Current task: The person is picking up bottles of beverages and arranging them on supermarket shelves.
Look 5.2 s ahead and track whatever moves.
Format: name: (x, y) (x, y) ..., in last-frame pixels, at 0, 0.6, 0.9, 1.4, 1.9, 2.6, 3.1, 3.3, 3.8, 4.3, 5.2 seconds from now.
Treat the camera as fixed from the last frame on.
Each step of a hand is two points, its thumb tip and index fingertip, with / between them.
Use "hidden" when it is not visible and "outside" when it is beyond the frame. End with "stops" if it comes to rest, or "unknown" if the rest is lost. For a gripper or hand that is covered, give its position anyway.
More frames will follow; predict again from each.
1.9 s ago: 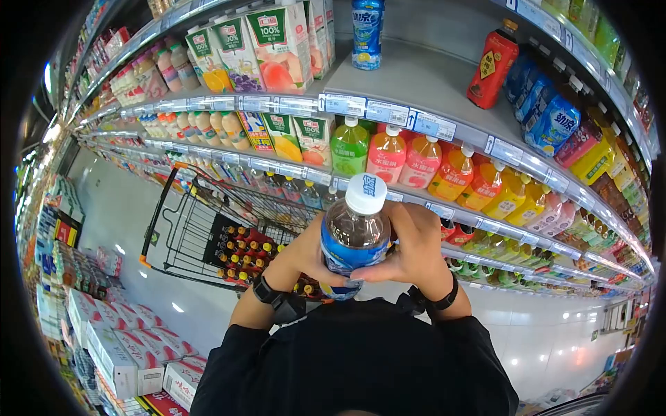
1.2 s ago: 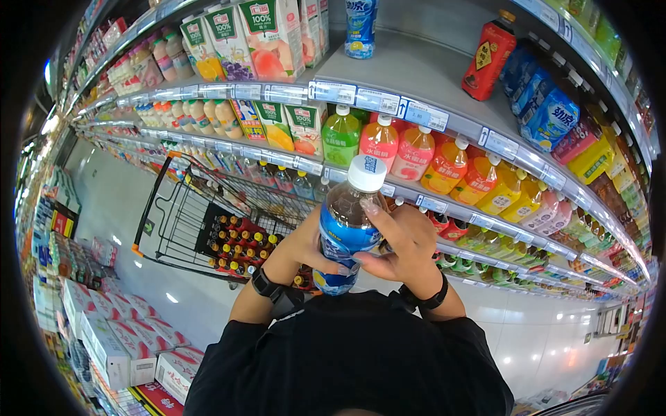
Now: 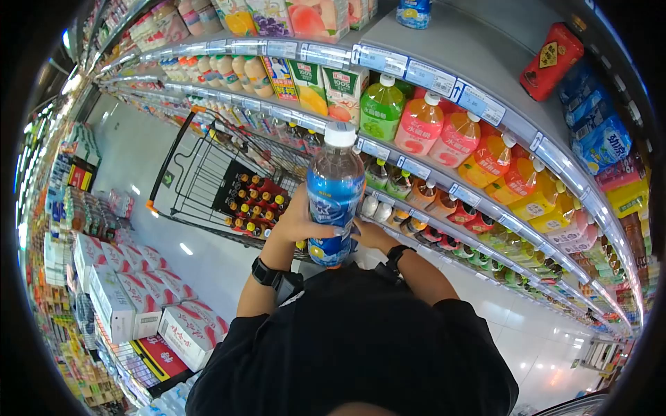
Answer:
blue-label iced tea bottle: (334, 198) (341, 186) (356, 187) (362, 206) (366, 218) (348, 195) (319, 193) (302, 209) (330, 203) (319, 204) (255, 170)
blue cleaning cloth: (354, 237) (356, 222) (400, 185) (379, 173) (398, 186) (385, 188) (358, 206) stops
left hand: (337, 232)/(341, 182) (348, 214)/(347, 185) (364, 211)/(348, 183) (373, 219)/(369, 188) (365, 242)/(379, 208) (347, 209)/(366, 182) (326, 201)/(322, 194) (310, 211)/(304, 207) (332, 224)/(327, 204) (321, 226)/(315, 198) (269, 187)/(268, 184)
right hand: (351, 238)/(348, 214) (364, 205)/(361, 201) (407, 181)/(408, 160) (391, 168)/(395, 141) (394, 174)/(391, 146) (384, 184)/(386, 172) (356, 209)/(363, 187) (351, 223)/(348, 208) (348, 181)/(349, 173) (327, 191)/(337, 189) (264, 171)/(269, 165)

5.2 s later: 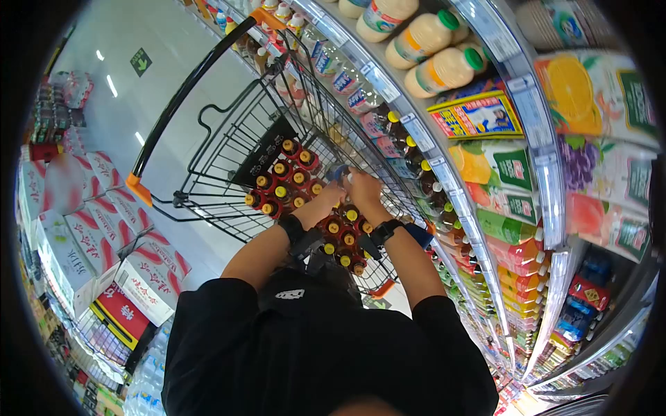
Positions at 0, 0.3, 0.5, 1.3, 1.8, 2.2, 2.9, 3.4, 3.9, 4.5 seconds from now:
blue-label iced tea bottle: (338, 178) (327, 176) (324, 174) (331, 178) (325, 171) stops
blue-label iced tea bottle: (593, 243) (593, 243) (593, 243) (593, 243) (593, 243) (593, 243) (619, 229) (616, 237) (591, 334) (551, 367)
left hand: (342, 199)/(341, 194) (329, 179)/(335, 178) (331, 180)/(335, 173) (341, 189)/(336, 174) (351, 220)/(350, 218) (475, 277)/(488, 273) (603, 249)/(613, 219) (598, 253)/(613, 233) (568, 341)/(589, 331) (515, 386)/(547, 371)
right hand: (344, 177)/(350, 167) (331, 179)/(336, 169) (330, 182)/(334, 173) (335, 198)/(346, 179) (374, 240)/(379, 230) (496, 299)/(507, 297) (588, 289)/(600, 294) (587, 290)/(600, 296) (583, 346)/(597, 341) (535, 398)/(568, 380)

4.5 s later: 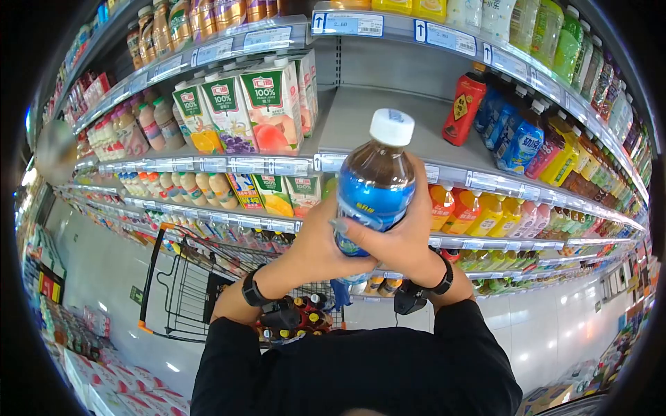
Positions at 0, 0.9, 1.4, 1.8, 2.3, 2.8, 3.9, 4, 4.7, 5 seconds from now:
blue-label iced tea bottle: (374, 189) (330, 290) (304, 300) (277, 281) (285, 295) (283, 293) hidden hidden hidden hidden
red-label plum drink bottle: (464, 105) (464, 105) (464, 105) (464, 105) (464, 105) (464, 105) (465, 105) (464, 104) (457, 132) (451, 222)
left hand: (375, 260)/(370, 197) (333, 314)/(319, 296) (305, 310)/(292, 290) (271, 281)/(263, 272) (268, 291)/(270, 293) (265, 285)/(270, 286) (376, 213)/(380, 204) (384, 212)/(388, 202) (405, 222)/(402, 197) (424, 305)/(436, 241)
right hand: (342, 226)/(386, 148) (328, 261)/(329, 257) (292, 281)/(298, 279) (259, 272)/(258, 262) (273, 289)/(274, 282) (269, 291)/(268, 280) (459, 128)/(484, 117) (461, 118)/(488, 109) (463, 152)/(483, 134) (476, 268)/(476, 207)

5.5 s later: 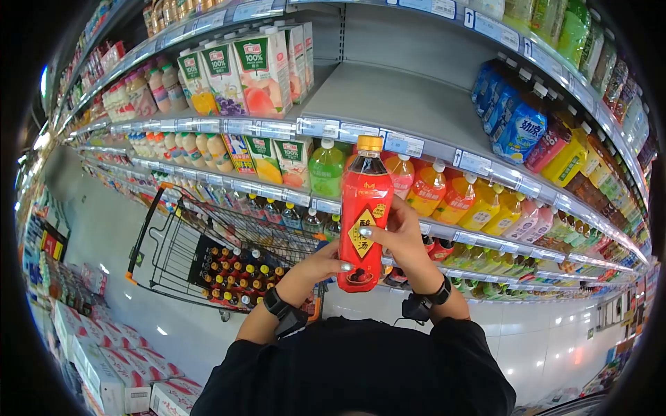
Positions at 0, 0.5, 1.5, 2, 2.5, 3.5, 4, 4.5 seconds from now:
red-label plum drink bottle: (364, 218) (358, 238) (285, 257) (270, 247) (271, 256) stops
left hand: (348, 267)/(372, 240) (350, 281)/(356, 255) (271, 269)/(267, 248) (274, 260)/(269, 245) (271, 262)/(273, 254) (268, 278)/(269, 277) (278, 300)/(277, 304) (273, 300)/(277, 295)
right hand: (363, 231)/(366, 200) (389, 209)/(390, 195) (302, 246)/(302, 247) (273, 246)/(276, 239) (277, 264)/(270, 249) (286, 291)/(283, 287) (294, 312)/(289, 303) (289, 307)/(288, 299)

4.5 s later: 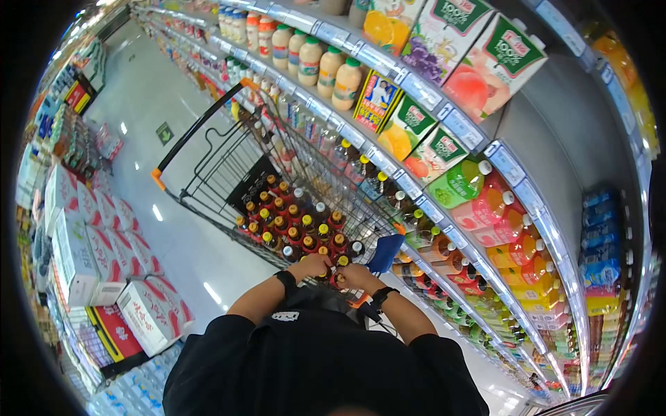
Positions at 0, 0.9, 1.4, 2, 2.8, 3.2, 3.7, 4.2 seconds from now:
red-label plum drink bottle: (333, 272) (361, 168) (404, 176) (416, 209) (405, 200) (406, 191) (423, 180) (427, 190)
left hand: (324, 271)/(328, 265) (370, 229)/(382, 176) (398, 258)/(416, 171) (403, 291)/(458, 207) (409, 272)/(437, 202) (409, 264)/(433, 188) (404, 237)/(421, 174) (368, 197)/(368, 207)
right hand: (339, 285)/(339, 275) (390, 234)/(389, 202) (372, 280)/(379, 211) (437, 292)/(375, 222) (431, 288)/(365, 257) (428, 293)/(372, 240) (420, 296)/(384, 226) (420, 312)/(389, 224)

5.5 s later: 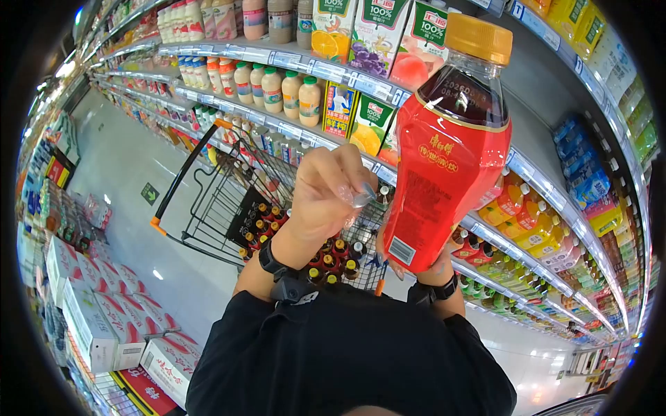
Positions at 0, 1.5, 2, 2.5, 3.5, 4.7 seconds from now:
red-label plum drink bottle: (444, 161) (405, 134) (392, 138) (366, 156) (364, 168) (370, 174)
left hand: (350, 213)/(335, 193) (407, 222)/(405, 149) (396, 198)/(396, 147) (396, 213)/(391, 140) (392, 205)/(389, 156) (384, 202)/(383, 159)
right hand: (439, 269)/(388, 199) (403, 235)/(402, 172) (393, 211)/(443, 177) (391, 215)/(439, 185) (396, 217)/(435, 189) (389, 230)/(438, 199)

